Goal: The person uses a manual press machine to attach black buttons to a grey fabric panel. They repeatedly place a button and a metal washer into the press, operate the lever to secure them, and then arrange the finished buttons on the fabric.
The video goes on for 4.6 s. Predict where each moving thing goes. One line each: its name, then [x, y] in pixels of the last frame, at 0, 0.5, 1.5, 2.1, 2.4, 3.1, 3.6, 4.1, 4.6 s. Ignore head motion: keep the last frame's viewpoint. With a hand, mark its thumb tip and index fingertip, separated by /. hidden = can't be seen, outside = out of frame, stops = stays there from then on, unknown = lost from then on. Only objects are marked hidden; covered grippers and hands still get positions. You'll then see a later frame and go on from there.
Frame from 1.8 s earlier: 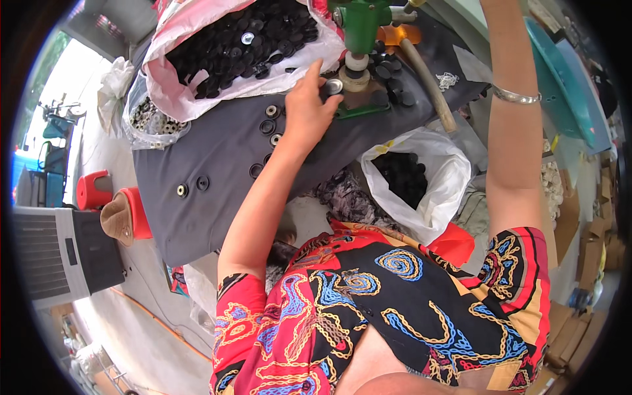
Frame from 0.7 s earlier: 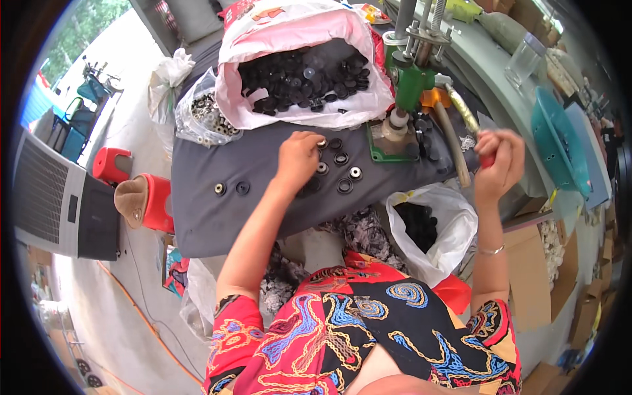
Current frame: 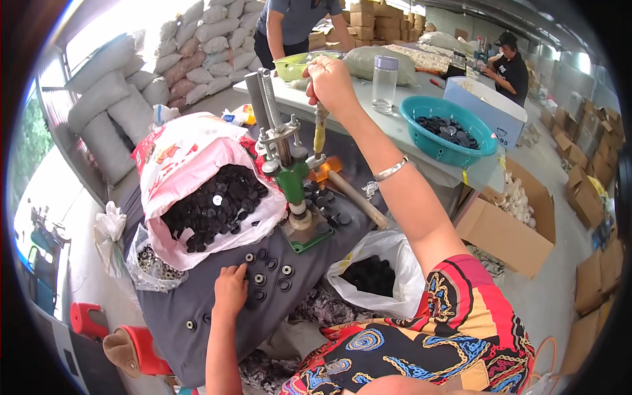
press lever with red knob: [320, 128] [319, 129] [320, 128] [320, 129] [321, 132] [324, 140] [341, 193] [324, 138] [324, 127]
black button with metal washer: [260, 279] [260, 279] [259, 279] [259, 279] [273, 262] [297, 216] hidden hidden hidden
black plastic ring: [246, 274] [231, 278] hidden hidden hidden hidden hidden hidden hidden
left hand: [245, 282]/[245, 271] [238, 279]/[233, 271] [265, 284]/[262, 273] [263, 288]/[260, 277] [282, 257]/[270, 242] [307, 216]/[290, 201] [287, 235]/[274, 217] [182, 258]/[183, 250] [192, 240]/[194, 234]
right hand: [313, 65]/[303, 76] [311, 63]/[302, 72] [315, 63]/[306, 72] [312, 65]/[306, 74] [317, 54]/[310, 65] [338, 63]/[329, 71] [377, 202]/[368, 201] [336, 67]/[325, 76] [319, 54]/[311, 63]

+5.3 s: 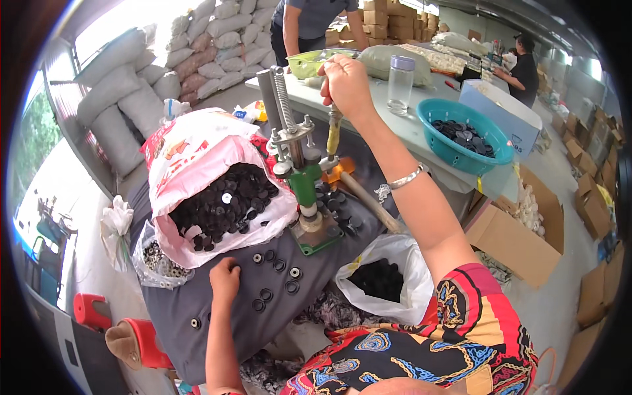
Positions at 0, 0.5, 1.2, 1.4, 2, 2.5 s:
black button with metal washer: [258, 259] [258, 259] [256, 256] [257, 257] [288, 239] [312, 215]
left hand: [237, 265]/[234, 259] [239, 273]/[235, 263] [261, 264]/[259, 252] [264, 264]/[261, 253] [293, 244]/[279, 226] [316, 219]/[300, 202]
right hand: [330, 63]/[320, 73] [336, 55]/[328, 66] [331, 63]/[321, 74] [332, 65]/[322, 75] [336, 55]/[326, 64] [341, 55]/[331, 66]

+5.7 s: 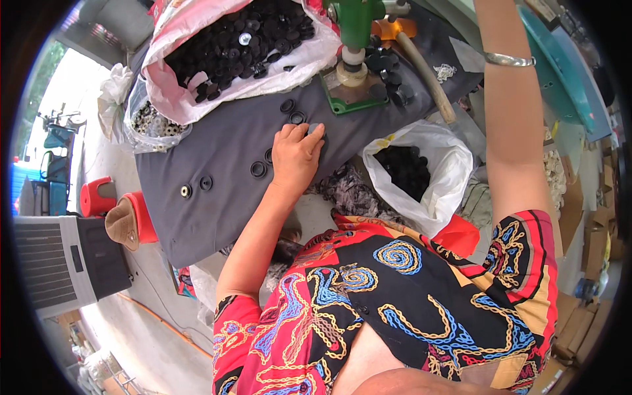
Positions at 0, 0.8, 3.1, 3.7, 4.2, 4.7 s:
black button with metal washer: [315, 131] [345, 71] hidden hidden hidden hidden
left hand: [319, 142]/[321, 127] [351, 76]/[337, 52] [178, 127]/[178, 126] [224, 138]/[223, 134] [223, 138]/[217, 135] [218, 177]/[212, 170]

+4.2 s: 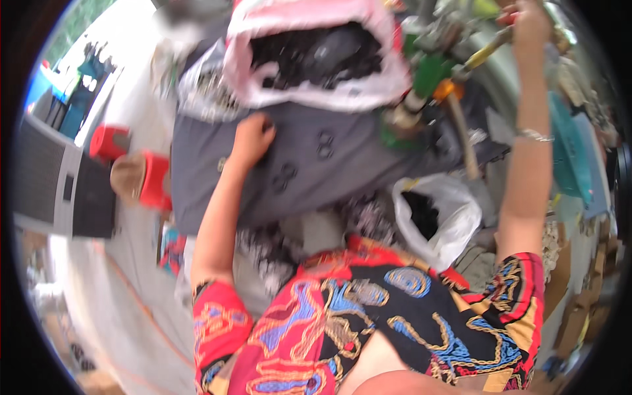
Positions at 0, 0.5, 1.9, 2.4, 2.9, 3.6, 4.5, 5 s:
orange-headed mallet: [459, 124] [459, 124] [478, 152] [287, 148] [289, 155] [471, 176] [468, 130] [469, 130]
black plastic ring: [279, 183] [279, 183] [279, 183] [279, 183] [279, 183] [274, 177] [262, 157] hidden
left hand: [273, 130]/[269, 125] [258, 163]/[254, 154] [247, 170]/[246, 157] [235, 169]/[237, 163] [258, 191]/[259, 181] [272, 180]/[271, 172] [261, 163]/[255, 150] [265, 165]/[261, 152]
right hand: [517, 1]/outside outside [472, 162]/[476, 154] [319, 169]/[284, 138] [313, 174]/[285, 143] [466, 178]/[469, 163] [464, 120]/[469, 121] [463, 121]/[471, 126]

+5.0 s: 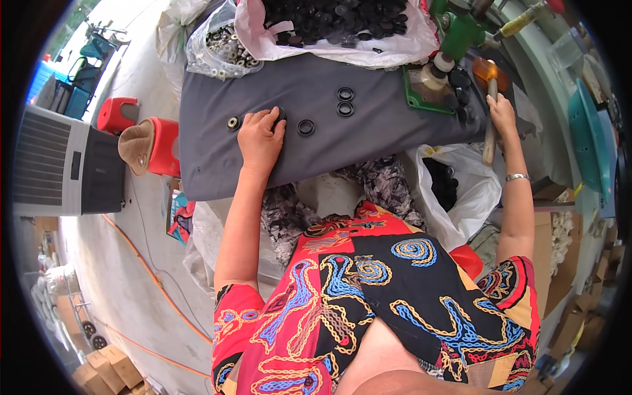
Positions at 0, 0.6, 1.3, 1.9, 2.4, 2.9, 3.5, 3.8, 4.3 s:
press lever with red knob: [520, 22] [519, 33] [525, 43] [518, 70] [520, 29] [522, 33] [519, 27] [521, 30] [532, 29]
black button base: [278, 118] [374, 86] [427, 74] hidden hidden hidden hidden hidden hidden
black plastic ring: [305, 127] [305, 127] [305, 127] [288, 121] [272, 116] [235, 123] hidden hidden hidden
left hand: [281, 122]/[276, 109] [385, 95]/[378, 65] [430, 80]/[423, 49] [321, 112]/[324, 102] [277, 120]/[276, 107] [239, 127]/[234, 119] [240, 128]/[235, 117] [244, 127]/[238, 115] [235, 129]/[233, 117]

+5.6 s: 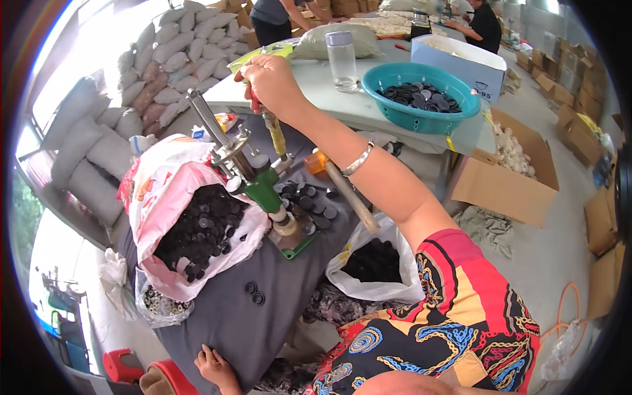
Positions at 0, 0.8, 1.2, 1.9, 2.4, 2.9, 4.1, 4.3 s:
black button with metal washer: hidden hidden hidden [140, 352] [272, 250] [283, 221] hidden hidden
right hand: [247, 69]/[238, 81] [248, 68]/[240, 81] [247, 68]/[238, 81] [245, 68]/[237, 80] [252, 53]/[247, 65] [265, 56]/[255, 66] [267, 55]/[256, 64] [282, 71]/[275, 79]

